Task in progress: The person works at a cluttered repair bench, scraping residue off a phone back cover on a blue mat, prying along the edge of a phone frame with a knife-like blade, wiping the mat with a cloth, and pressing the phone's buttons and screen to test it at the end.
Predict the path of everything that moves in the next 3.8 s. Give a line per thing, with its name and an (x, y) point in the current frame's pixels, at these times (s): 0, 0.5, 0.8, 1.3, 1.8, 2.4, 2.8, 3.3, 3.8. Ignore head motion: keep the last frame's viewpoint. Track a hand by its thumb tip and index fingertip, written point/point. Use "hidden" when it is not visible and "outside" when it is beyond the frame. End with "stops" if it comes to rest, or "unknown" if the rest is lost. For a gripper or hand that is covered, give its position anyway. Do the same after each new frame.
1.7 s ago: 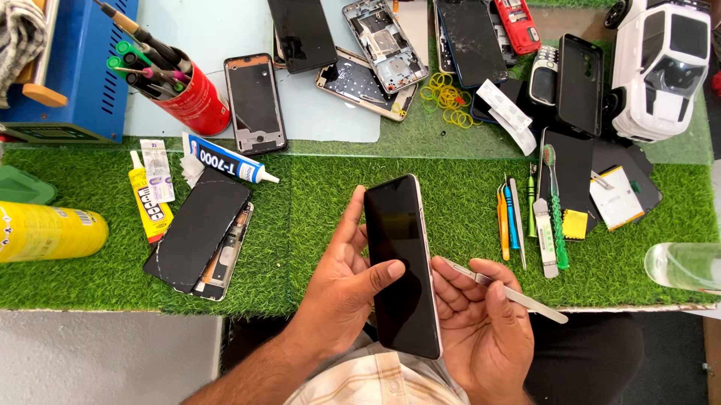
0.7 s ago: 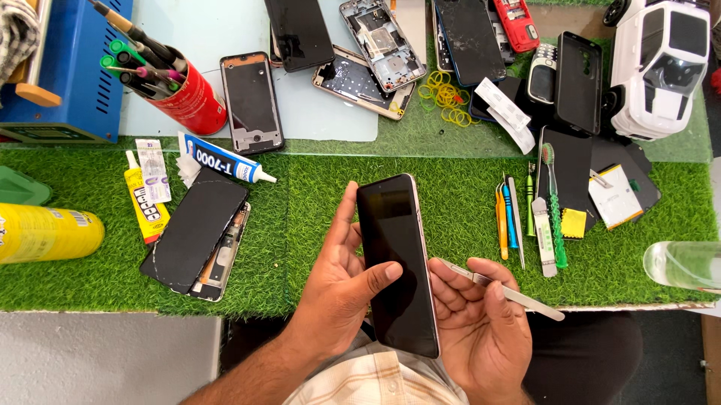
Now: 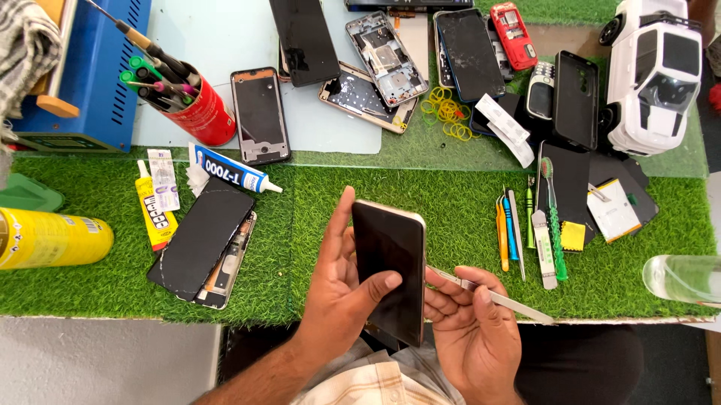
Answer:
rose-gold smartphone with black screen: (390, 271) (438, 292) (428, 281) (431, 289) (429, 286) (414, 290) (396, 278) (389, 256) (408, 268)
metal scalpel: (493, 296) (535, 316) (482, 326) (528, 306) (507, 325) (485, 331) (460, 321) (453, 334) (477, 319)
left hand: (397, 280)/(352, 196) (399, 290)/(413, 259) (407, 290)/(416, 236) (374, 291)/(336, 213) (382, 287)/(400, 256) (376, 283)/(390, 271) (386, 271)/(401, 252) (373, 253)/(391, 240) (371, 254)/(363, 233)
right hand: (490, 293)/(463, 269) (524, 300)/(505, 266) (443, 305)/(453, 277) (502, 305)/(503, 292) (466, 297)/(477, 282) (446, 307)/(453, 290) (423, 304)/(425, 269) (409, 359)/(422, 281) (433, 301)/(452, 284)

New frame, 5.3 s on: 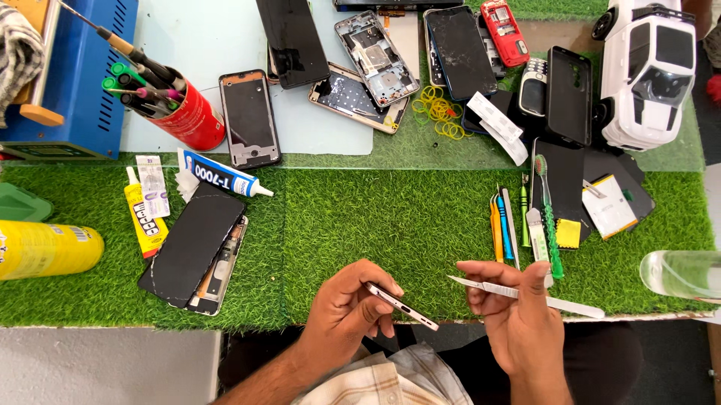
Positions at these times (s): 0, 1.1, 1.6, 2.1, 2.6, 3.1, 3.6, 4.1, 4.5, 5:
rose-gold smartphone with black screen: (400, 306) (411, 309) (410, 305) (420, 307) (411, 294) (403, 269) (411, 273) (425, 300) (425, 305) (423, 309)
metal scalpel: (527, 296) (491, 359) (490, 363) (514, 362) (496, 382) (485, 380) (474, 379) (549, 304) (554, 339) (554, 339)
left hand: (389, 299)/(394, 295) (409, 309)/(410, 301) (411, 307)/(412, 300) (417, 308)/(419, 299) (414, 296)/(410, 282) (407, 276)/(399, 258) (413, 281)/(406, 264) (416, 305)/(407, 281) (415, 309)/(407, 286) (413, 314)/(406, 292)
right hand: (545, 264)/(465, 267) (445, 336)/(444, 319) (443, 337)/(443, 322) (455, 342)/(450, 325) (440, 333)/(447, 328) (427, 308)/(425, 304) (430, 290)/(432, 284) (466, 298)/(477, 295) (467, 316)/(468, 313) (464, 321)/(468, 318)

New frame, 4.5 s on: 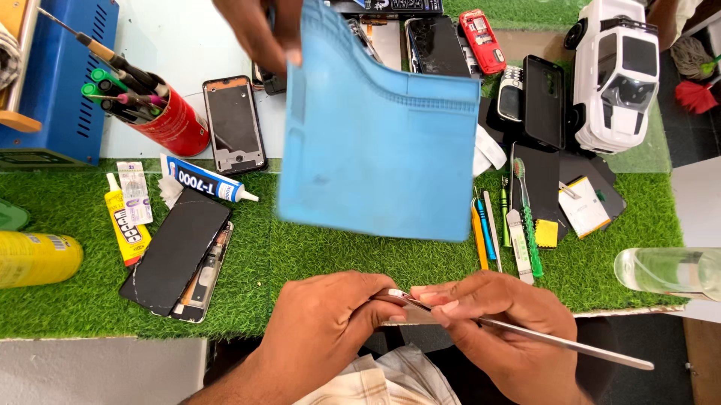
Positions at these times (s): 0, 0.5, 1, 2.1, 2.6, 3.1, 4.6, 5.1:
rose-gold smartphone with black screen: (410, 306) (408, 311) (405, 319) (390, 316) (337, 339) (316, 348) (255, 306) (252, 285)
metal scalpel: (534, 335) (533, 338) (541, 384) hidden (577, 253) stops
blue silicone repair mat: (377, 146) (377, 146) (377, 146) (377, 146) (377, 146) (377, 146) (346, 160) (347, 157)
left hand: (400, 310)/(392, 288) (399, 316)/(391, 294) (396, 322)/(386, 300) (395, 315)/(388, 295) (337, 317)/(335, 296) (298, 330)/(297, 314) (250, 232)/(274, 227) (237, 209)/(253, 229)
right hand: (451, 316)/(452, 313) (448, 321)/(451, 317) (442, 335)/(439, 331) (412, 345)/(413, 329) (528, 264)/(533, 254) (556, 260)/(570, 259) (466, 166)/(463, 164) (466, 157)/(466, 152)

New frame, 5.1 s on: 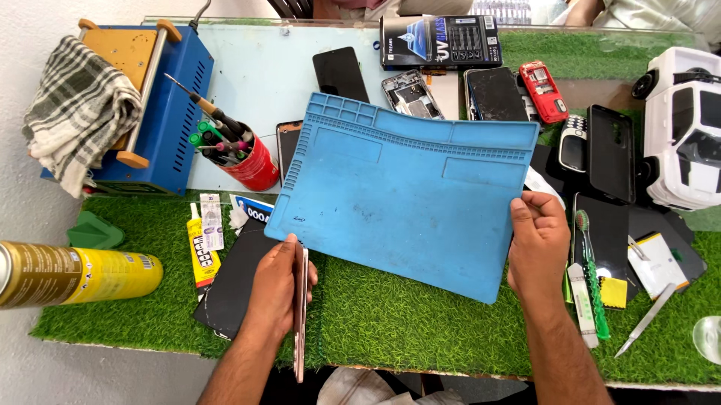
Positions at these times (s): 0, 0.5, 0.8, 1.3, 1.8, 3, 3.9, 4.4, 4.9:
rose-gold smartphone with black screen: (301, 312) (308, 403) (309, 404) (286, 404) (266, 402) (679, 269) (664, 268) stops
blue silicone repair mat: (403, 198) (419, 278) (415, 276) (416, 279) (419, 287) stops
checkered cloth: (81, 113) (81, 113) (81, 113) (81, 113) (81, 113) (81, 113) (81, 113) (74, 65) (187, 189)
left hand: (291, 236)/(304, 256) (303, 359)/(309, 389) (302, 359)/(325, 376) (283, 355)/(301, 378) (263, 347)/(276, 372) (286, 299)/(305, 279) (180, 209)/(170, 183) (74, 60)/(37, 38) (113, 151)/(87, 104)
right hand: (519, 201)/(519, 195) (552, 257)/(552, 251) (537, 252)/(535, 250) (539, 260)/(536, 255) (562, 273)/(556, 265) (611, 280)/(691, 278) (590, 285)/(643, 264) (588, 318)/(628, 292) (597, 370)/(649, 318)

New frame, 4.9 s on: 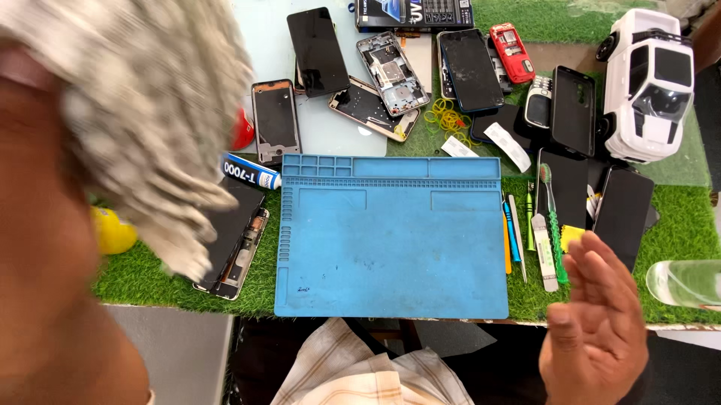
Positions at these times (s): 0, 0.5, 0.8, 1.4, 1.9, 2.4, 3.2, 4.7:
blue silicone repair mat: (391, 236) (391, 236) (390, 238) (400, 240) (405, 240) stops
checkered cloth: (152, 124) (542, 283) (538, 303) (375, 236) (451, 225) (460, 199) (383, 210) (386, 244)
left hand: (72, 72)/(43, 22) (379, 279)/(388, 244) (277, 302)/(271, 268) (291, 309)/(289, 264) (295, 315)/(293, 268) (296, 314)/(293, 264) stops
right hand: (550, 301)/(599, 253) (555, 297)/(599, 252) (556, 300)/(586, 262) (380, 257)/(388, 204) (444, 242)/(457, 193) (461, 209)/(465, 166) (397, 217)/(360, 183) (384, 235)/(375, 205)

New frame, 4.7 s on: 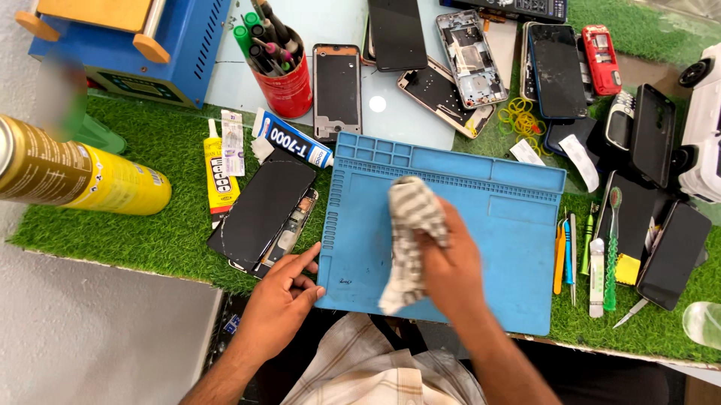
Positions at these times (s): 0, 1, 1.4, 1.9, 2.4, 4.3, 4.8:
blue silicone repair mat: (440, 234) (444, 234) (443, 233) (440, 232) (422, 235) (435, 239) (435, 239)
checkered cloth: (412, 236) (482, 247) (407, 247) (526, 242) (407, 240) (439, 220) (435, 218)
left hand: (321, 292)/(320, 244) (325, 296)/(325, 248) (324, 295)/(323, 245) (323, 297)/(323, 246) (307, 293)/(306, 246) unknown
right hand: (426, 232)/(420, 198) (465, 268)/(524, 211) (400, 270)/(418, 228) (519, 263)/(546, 229) (412, 271)/(432, 229) (445, 245)/(455, 209) (441, 246)/(451, 212)

